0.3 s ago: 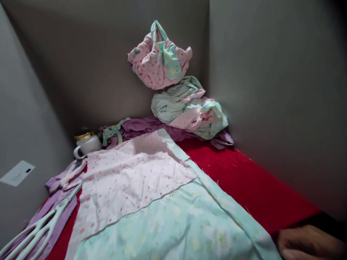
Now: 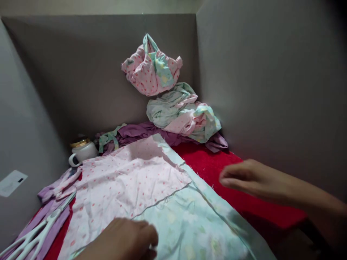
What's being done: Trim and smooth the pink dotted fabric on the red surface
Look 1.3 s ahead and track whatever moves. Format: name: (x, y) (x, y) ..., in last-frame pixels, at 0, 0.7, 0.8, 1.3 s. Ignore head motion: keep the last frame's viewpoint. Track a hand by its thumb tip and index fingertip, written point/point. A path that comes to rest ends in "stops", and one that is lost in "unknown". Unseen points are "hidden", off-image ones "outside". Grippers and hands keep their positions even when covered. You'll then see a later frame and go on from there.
pink dotted fabric with mint floral panel and edge: (136, 186) (139, 174) (139, 175) (134, 175)
right hand: (221, 183)/(228, 191) (162, 143)/(164, 146) (162, 144)/(162, 148) (163, 159)/(159, 160)

